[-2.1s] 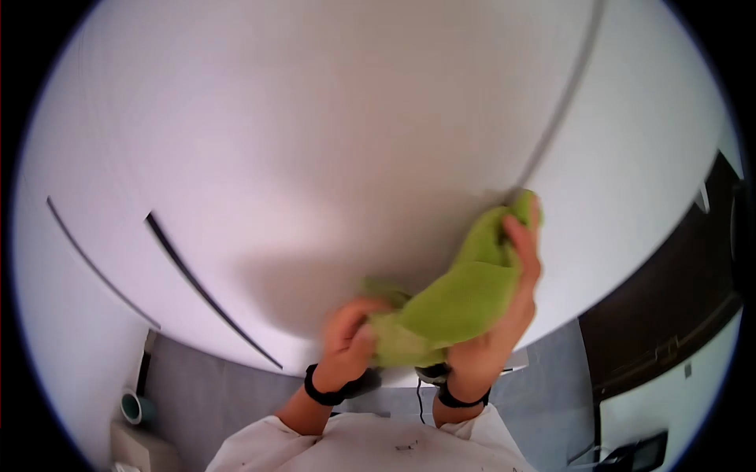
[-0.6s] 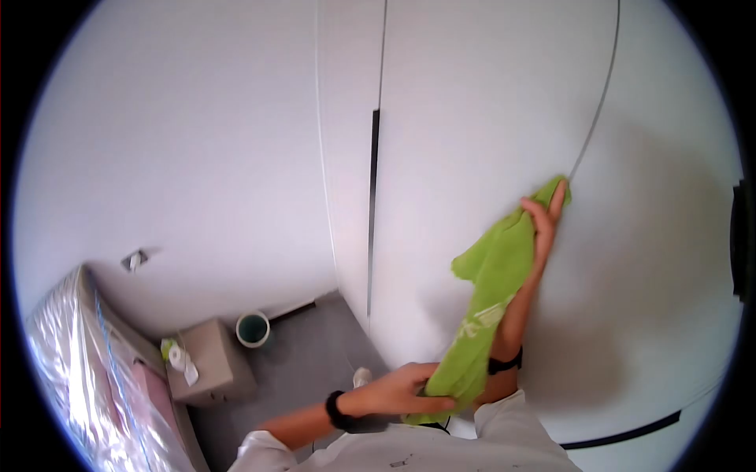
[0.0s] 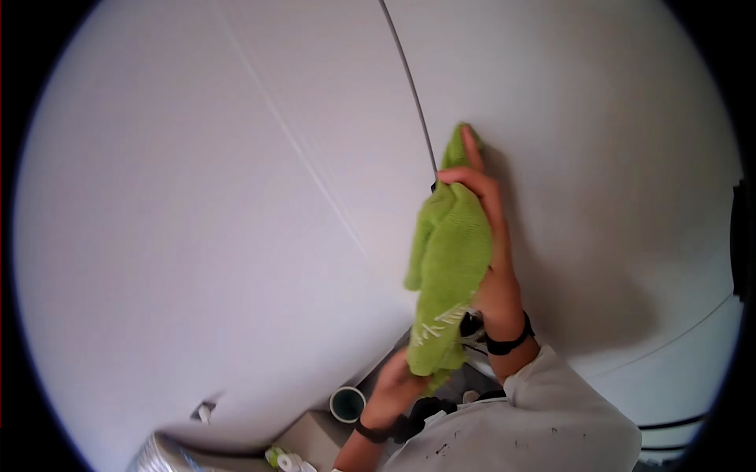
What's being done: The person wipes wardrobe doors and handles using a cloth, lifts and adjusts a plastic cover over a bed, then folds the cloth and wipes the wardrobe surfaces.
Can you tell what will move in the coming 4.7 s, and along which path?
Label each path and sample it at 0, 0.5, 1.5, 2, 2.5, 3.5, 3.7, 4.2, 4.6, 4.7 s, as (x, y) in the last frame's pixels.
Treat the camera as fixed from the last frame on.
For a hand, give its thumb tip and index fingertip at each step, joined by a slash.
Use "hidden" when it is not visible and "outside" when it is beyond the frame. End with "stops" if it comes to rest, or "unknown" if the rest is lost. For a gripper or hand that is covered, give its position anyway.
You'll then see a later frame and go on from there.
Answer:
green cleaning cloth: (451, 260) (385, 225) (564, 255) (711, 336) hidden hidden hidden hidden hidden hidden
left hand: (428, 379)/(431, 346) (365, 256)/(359, 226) (474, 195)/(475, 154) (683, 325)/(703, 276) unknown
right hand: (428, 237)/(445, 178) (362, 214)/(373, 180) (613, 332)/(639, 320) unknown

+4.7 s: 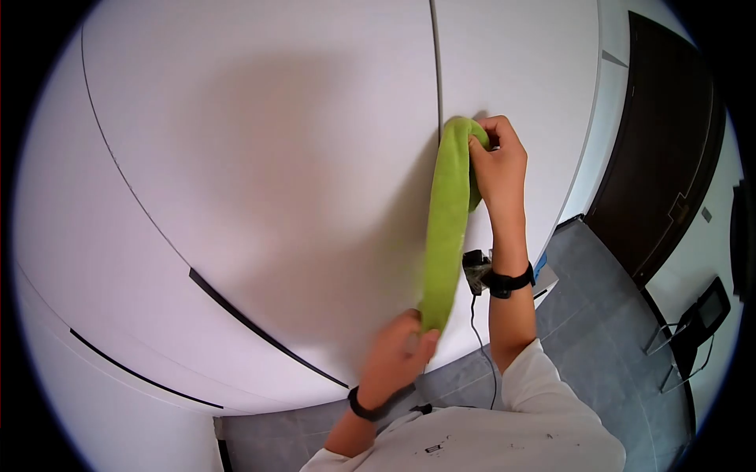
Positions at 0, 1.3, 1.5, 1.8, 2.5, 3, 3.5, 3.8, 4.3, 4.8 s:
green cleaning cloth: (448, 218) (445, 211) (491, 216) (496, 209) (494, 230) (473, 228) (465, 218) (470, 231) (473, 240) (469, 218)
left hand: (436, 334)/(429, 331) (497, 318)/(493, 313) (531, 324)/(527, 318) (542, 331)/(539, 332) (559, 324)/(546, 327) (517, 311)/(511, 313) (500, 288)/(498, 289) (479, 295)/(481, 290) (497, 298)/(500, 297) (507, 288)/(510, 290)
right hand: (472, 138)/(479, 132) (448, 128)/(462, 122) (494, 133)/(506, 130) (487, 142)/(499, 138) (480, 143)/(487, 135) (467, 165)/(469, 152) (459, 147)/(461, 133) (482, 169)/(483, 157) (479, 177)/(481, 170) (462, 154)/(467, 142)

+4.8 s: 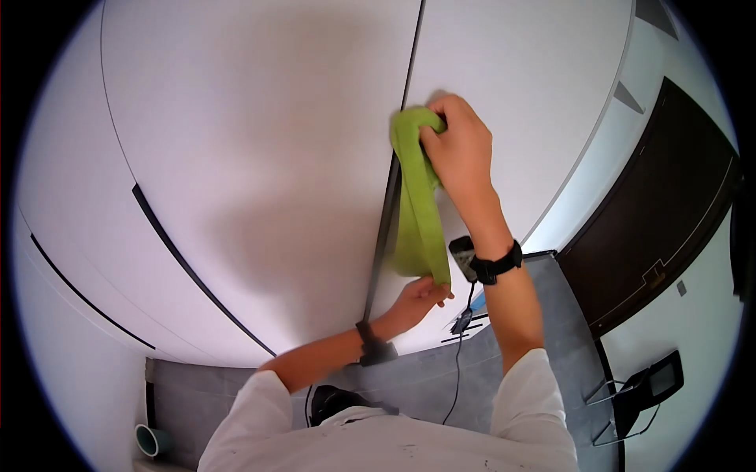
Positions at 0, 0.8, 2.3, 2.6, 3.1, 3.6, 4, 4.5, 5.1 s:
green cleaning cloth: (419, 201) (421, 209) (414, 221) (406, 228) (427, 206) (443, 231) (441, 289) (421, 305) (423, 336)
left hand: (447, 290)/(450, 294) (431, 278)/(432, 285) (418, 286)/(417, 300) (404, 288)/(394, 284) (428, 229)/(413, 207) (432, 250)/(416, 220) (410, 283)/(417, 260) (385, 322)/(384, 309) (374, 354)/(380, 335)
right hand: (425, 127)/(433, 115) (446, 146)/(449, 134) (440, 171)/(443, 160) (439, 170)/(443, 160) (437, 204)/(435, 180) (466, 208)/(468, 200) (466, 246)/(474, 234) (459, 286)/(466, 274) (455, 299)/(448, 294)

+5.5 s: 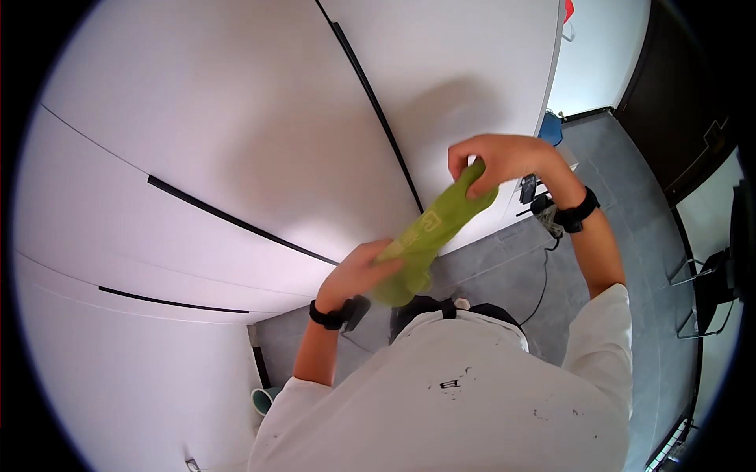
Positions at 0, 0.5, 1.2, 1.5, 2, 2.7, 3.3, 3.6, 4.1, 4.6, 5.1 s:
green cleaning cloth: (431, 228) (415, 259) (433, 223) (429, 222) (450, 222) (436, 194) (445, 201) (432, 198) (442, 220) (418, 203) (420, 202)
left hand: (400, 262)/(407, 251) (369, 275)/(372, 269) (391, 275)/(398, 255) (389, 263)/(398, 253) (420, 233)/(421, 185) (424, 188)/(422, 166) (430, 185)/(429, 184) (419, 176)/(422, 175) (411, 198)/(414, 187) (413, 199)/(413, 175) (390, 178)/(397, 148)
right hand: (470, 196)/(462, 178) (476, 250)/(471, 239) (465, 176)/(451, 166) (467, 175)/(442, 160) (436, 186)/(449, 172) (452, 172)/(452, 157) (458, 169)/(439, 154) (454, 173)/(436, 156) (437, 186)/(449, 176) (427, 192)/(431, 178) (459, 331)/(446, 314)

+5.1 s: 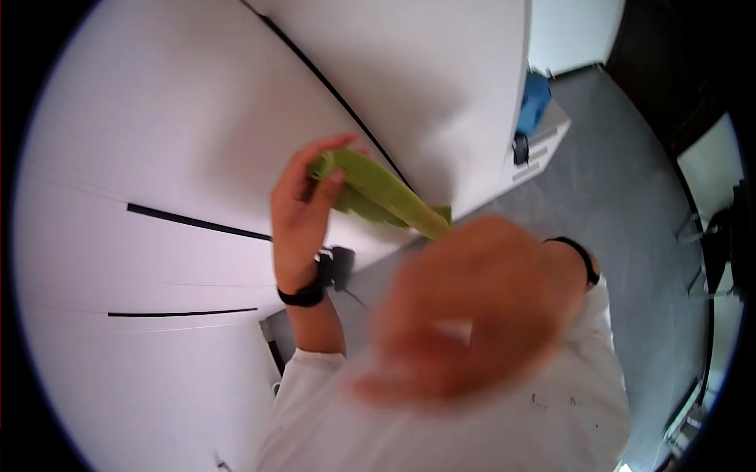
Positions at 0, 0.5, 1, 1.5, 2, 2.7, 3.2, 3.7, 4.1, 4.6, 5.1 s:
green cleaning cloth: (376, 191) (379, 183) (369, 165) (362, 206) (342, 231) (360, 202) (374, 203) (418, 252) (405, 228) (424, 207) (420, 208)
left hand: (340, 170)/(342, 137) (348, 180)/(375, 147) (302, 138)/(301, 103) (273, 199)/(261, 181) (255, 224)/(245, 210) (268, 161)/(267, 172) (289, 155)/(286, 161) (358, 255)/(365, 253) (346, 267)/(345, 248) (338, 247)/(337, 239) (322, 233)/(317, 232)
right hand: (401, 350)/(374, 338) (545, 430)/(502, 385) (427, 215)/(414, 188) (433, 233)/(407, 210) (428, 226)/(400, 202) (459, 196)/(442, 188) (459, 195)/(448, 187) (457, 208)/(455, 203) (478, 209)/(466, 200) (500, 186)/(494, 184) (517, 168)/(522, 171)

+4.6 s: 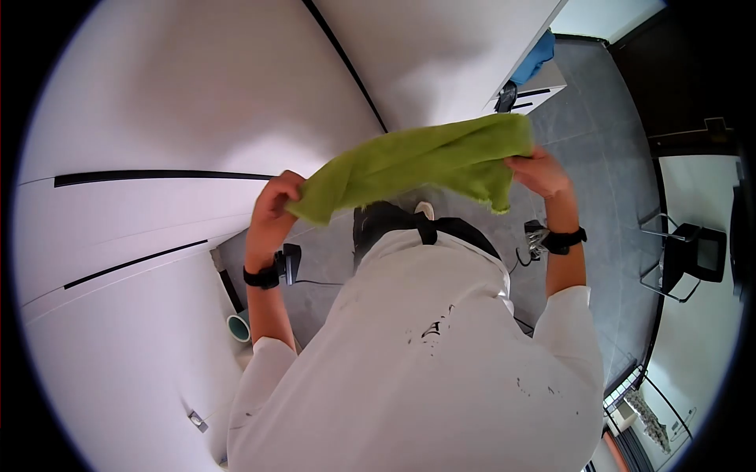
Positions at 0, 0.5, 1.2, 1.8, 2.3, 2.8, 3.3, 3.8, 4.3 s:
green cleaning cloth: (413, 163) (413, 168) (361, 167) (384, 155) (373, 144) (386, 148) (415, 131) (406, 160) (424, 151)
left hand: (298, 203)/(297, 196) (278, 189)/(271, 190) (231, 238)/(216, 236) (254, 210)/(244, 182) (254, 195)/(241, 171) (252, 180)/(260, 173) (321, 158)/(316, 155) (372, 163)/(371, 151) (384, 166)/(374, 153)
right hand: (506, 152)/(499, 146) (536, 142)/(542, 147) (520, 129)/(526, 104) (531, 93)/(533, 65) (514, 128)/(513, 98) (517, 129)/(522, 113) (485, 125)/(499, 109) (406, 178)/(408, 148) (430, 170)/(440, 148)

